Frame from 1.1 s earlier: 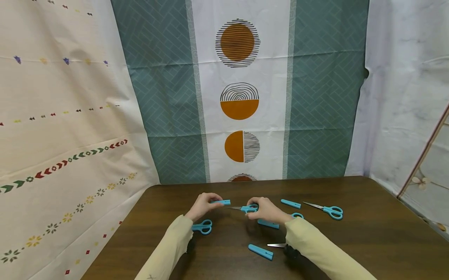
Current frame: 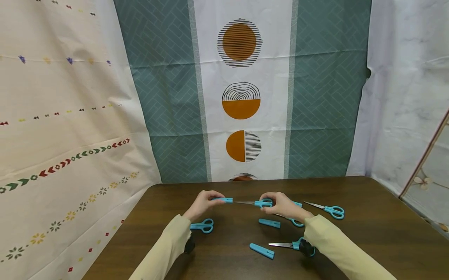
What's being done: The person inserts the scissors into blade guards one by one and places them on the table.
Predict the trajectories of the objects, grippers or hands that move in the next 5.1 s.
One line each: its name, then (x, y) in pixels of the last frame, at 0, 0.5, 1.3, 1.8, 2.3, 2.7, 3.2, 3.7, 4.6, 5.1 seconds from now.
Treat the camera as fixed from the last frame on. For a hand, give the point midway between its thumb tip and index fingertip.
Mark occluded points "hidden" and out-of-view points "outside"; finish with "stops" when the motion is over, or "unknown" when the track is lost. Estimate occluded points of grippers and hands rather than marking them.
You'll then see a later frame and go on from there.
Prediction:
blue-handled scissors: (255, 203) (262, 199) (269, 201) (271, 202) (270, 203) (268, 203) (267, 204) (264, 205) (260, 205) (259, 205)
blue blade guard: (224, 200) (225, 201) (229, 203) (231, 204) (232, 204) (234, 203) (234, 203) (235, 204) (240, 204) (241, 205)
left hand: (223, 201) (223, 203) (228, 204) (231, 206) (232, 206) (233, 205) (233, 205) (234, 206) (239, 206) (240, 208)
right hand: (259, 207) (266, 204) (274, 206) (276, 207) (275, 208) (274, 208) (273, 208) (270, 209) (266, 208) (265, 208)

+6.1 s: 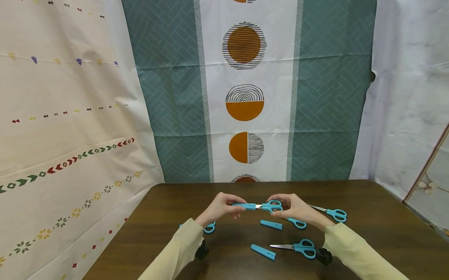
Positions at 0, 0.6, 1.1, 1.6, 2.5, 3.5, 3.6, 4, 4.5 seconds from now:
blue-handled scissors: (262, 206) (263, 206) (262, 206) (263, 205) (262, 204) (260, 204) (260, 204) (258, 203) (251, 202)
right hand: (268, 209) (269, 208) (268, 208) (269, 208) (268, 207) (265, 207) (265, 207) (264, 205) (257, 204)

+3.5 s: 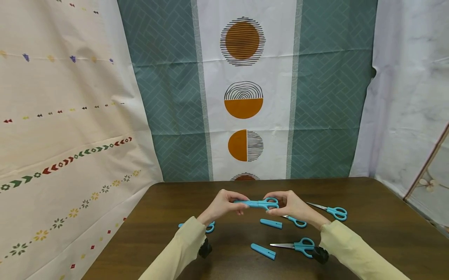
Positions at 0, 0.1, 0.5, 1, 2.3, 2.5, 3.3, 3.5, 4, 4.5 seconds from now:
blue-handled scissors: (260, 204) (260, 204) (257, 203) (250, 202) (237, 203) (234, 202) (223, 205) (221, 205) (217, 205) (213, 206)
blue blade guard: (246, 203) (246, 203) (244, 202) (238, 202) (226, 203) (224, 202) (215, 205) (212, 206) (209, 205) (205, 206)
left hand: (246, 205) (246, 205) (244, 204) (238, 202) (224, 205) (222, 203) (209, 206) (206, 207) (202, 207) (198, 208)
right hand: (265, 207) (264, 206) (263, 205) (256, 203) (244, 204) (242, 204) (231, 206) (228, 206) (224, 206) (220, 206)

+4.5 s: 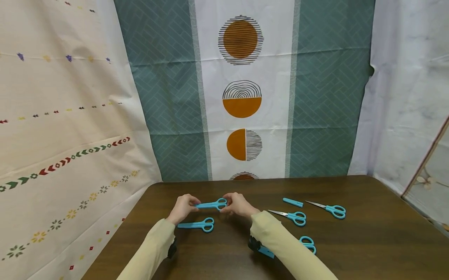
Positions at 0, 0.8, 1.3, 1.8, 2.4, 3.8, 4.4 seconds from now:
blue-handled scissors: (212, 205) (211, 209) (211, 211) (209, 210) (205, 210) stops
blue blade guard: (204, 206) (203, 210) (203, 211) (200, 211) (197, 211) stops
left hand: (197, 208) (195, 211) (195, 213) (192, 213) (187, 213) (210, 201) (228, 200)
right hand: (220, 205) (219, 212) (218, 215) (217, 213) (216, 211) (231, 192) (244, 195)

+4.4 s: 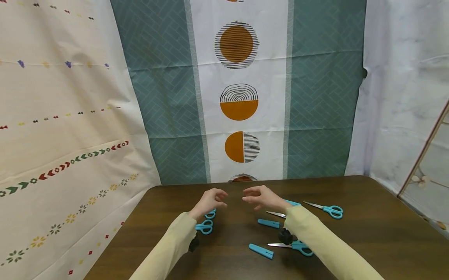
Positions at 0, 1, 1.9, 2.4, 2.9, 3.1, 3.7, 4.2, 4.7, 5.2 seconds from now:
blue blade guard: (261, 251) (261, 251) (261, 251) (261, 251) (261, 251) (261, 251) (262, 250) (262, 250) (261, 246) (259, 238)
left hand: (226, 202) (240, 212) (249, 237) (254, 242) (256, 245) (256, 246) (255, 246) (255, 248) (254, 244) (251, 237)
right hand: (242, 196) (266, 206) (289, 227) (299, 233) (303, 239) (303, 241) (302, 243) (302, 246) (300, 246) (297, 240)

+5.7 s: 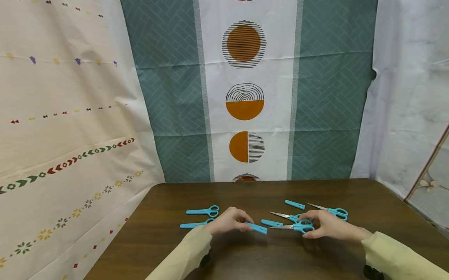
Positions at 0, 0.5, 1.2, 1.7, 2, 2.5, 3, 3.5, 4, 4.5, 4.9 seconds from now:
blue-handled scissors: (293, 226) (292, 220) (290, 209) (289, 208) (287, 208) (284, 209) (283, 210) (280, 210) (278, 211) (275, 211) (273, 211)
blue blade guard: (256, 227) (254, 223) (248, 215) (245, 212) (246, 212) (247, 210) (248, 210) stops
left hand: (251, 228) (248, 225) (244, 217) (240, 214) (241, 214) (242, 212) (243, 212) (243, 212) stops
right hand: (300, 229) (298, 221) (295, 212) (294, 211) (293, 210) (290, 211) (289, 212) (286, 213) (284, 214) (281, 215) (278, 215)

